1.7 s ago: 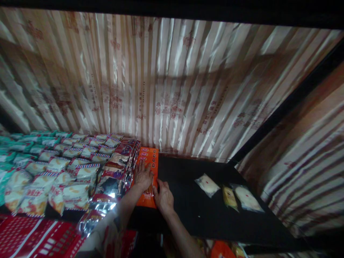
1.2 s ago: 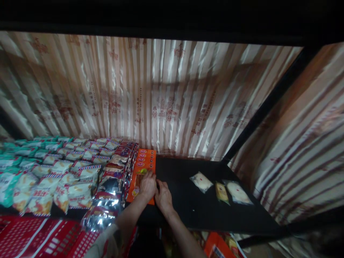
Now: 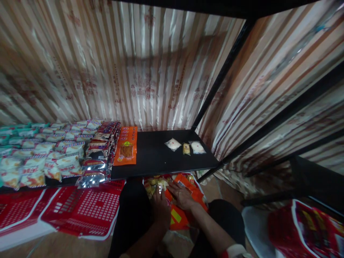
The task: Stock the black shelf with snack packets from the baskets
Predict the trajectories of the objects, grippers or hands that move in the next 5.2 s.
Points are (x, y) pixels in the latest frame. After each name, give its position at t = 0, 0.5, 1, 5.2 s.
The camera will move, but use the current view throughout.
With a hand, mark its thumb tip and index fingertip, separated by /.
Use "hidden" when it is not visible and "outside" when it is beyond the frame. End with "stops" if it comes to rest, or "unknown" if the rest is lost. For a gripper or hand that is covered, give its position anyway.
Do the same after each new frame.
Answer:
orange snack packet: (177, 215) (176, 211) (177, 209) (130, 170)
left hand: (166, 205)/(164, 190) (162, 203)/(159, 192) (163, 198)/(163, 194) unknown
right hand: (173, 202)/(167, 187) (174, 191)/(171, 192) (175, 185)/(175, 189) (138, 165)/(139, 168)

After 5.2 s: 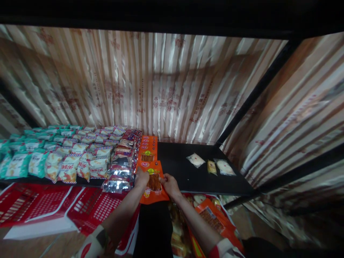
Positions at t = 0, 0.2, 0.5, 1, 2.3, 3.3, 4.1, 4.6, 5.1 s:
orange snack packet: (152, 182) (152, 178) (151, 174) (150, 168) (148, 167) stops
right hand: (160, 178)/(161, 181) (159, 175)/(159, 178) (158, 172)/(158, 175) (156, 166)/(158, 160) (155, 164)/(156, 159) (157, 166)/(159, 161) (187, 197)/(181, 193) (202, 233)/(192, 210) (201, 219)/(197, 216)

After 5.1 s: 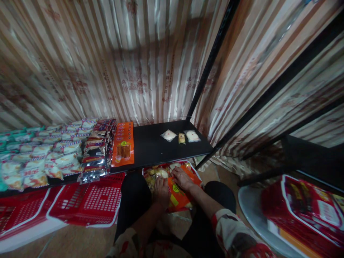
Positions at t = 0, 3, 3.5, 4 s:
orange snack packet: (177, 195) (151, 185) (147, 185) (142, 180)
left hand: (168, 191)/(166, 178) (143, 173)/(151, 172) (142, 175)/(145, 173) (132, 168)/(137, 169)
right hand: (175, 179)/(172, 178) (144, 179)/(145, 176) (146, 176)/(145, 174) (149, 170)/(152, 171)

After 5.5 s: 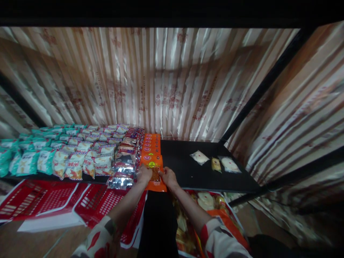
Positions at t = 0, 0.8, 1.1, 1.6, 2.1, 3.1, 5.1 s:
orange snack packet: (227, 224) (227, 224) (227, 224) (227, 224) (227, 224) (227, 224) (211, 222)
left hand: (149, 169)/(146, 166) (151, 167)/(145, 162) (152, 168)/(147, 161) (155, 164)/(154, 156) (155, 165)/(154, 157) (177, 182)/(180, 177) (187, 203)/(186, 202)
right hand: (160, 172)/(161, 174) (157, 167)/(161, 161) (157, 168)/(161, 162) (158, 168)/(161, 162) (158, 169)/(161, 164) (185, 182)/(182, 181) (222, 215)/(217, 218)

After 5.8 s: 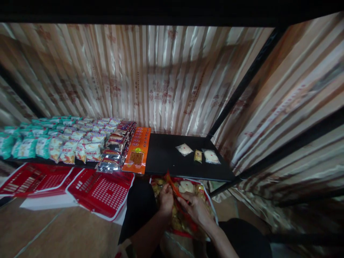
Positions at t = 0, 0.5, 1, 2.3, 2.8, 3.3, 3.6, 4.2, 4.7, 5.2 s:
orange snack packet: (178, 195) (169, 195) (164, 193) (141, 172) (138, 167) (137, 166) stops
left hand: (170, 185)/(172, 184) (167, 184)/(170, 187) (160, 180)/(161, 183) (137, 164)/(137, 162) unknown
right hand: (180, 197)/(176, 203) (169, 202)/(163, 200) (161, 200)/(156, 192) (148, 166)/(149, 167) (145, 162)/(146, 163) (144, 159)/(146, 158) (144, 159)/(148, 154) (144, 159)/(147, 154) (149, 158)/(149, 156) unknown

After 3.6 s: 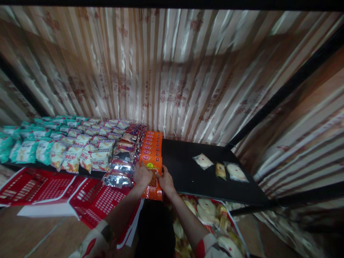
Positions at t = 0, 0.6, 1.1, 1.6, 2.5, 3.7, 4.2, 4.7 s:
left hand: (148, 169)/(142, 162) (156, 166)/(156, 159) (158, 168)/(156, 159) (158, 167)/(157, 158) (157, 167)/(156, 159) (158, 164)/(157, 155) stops

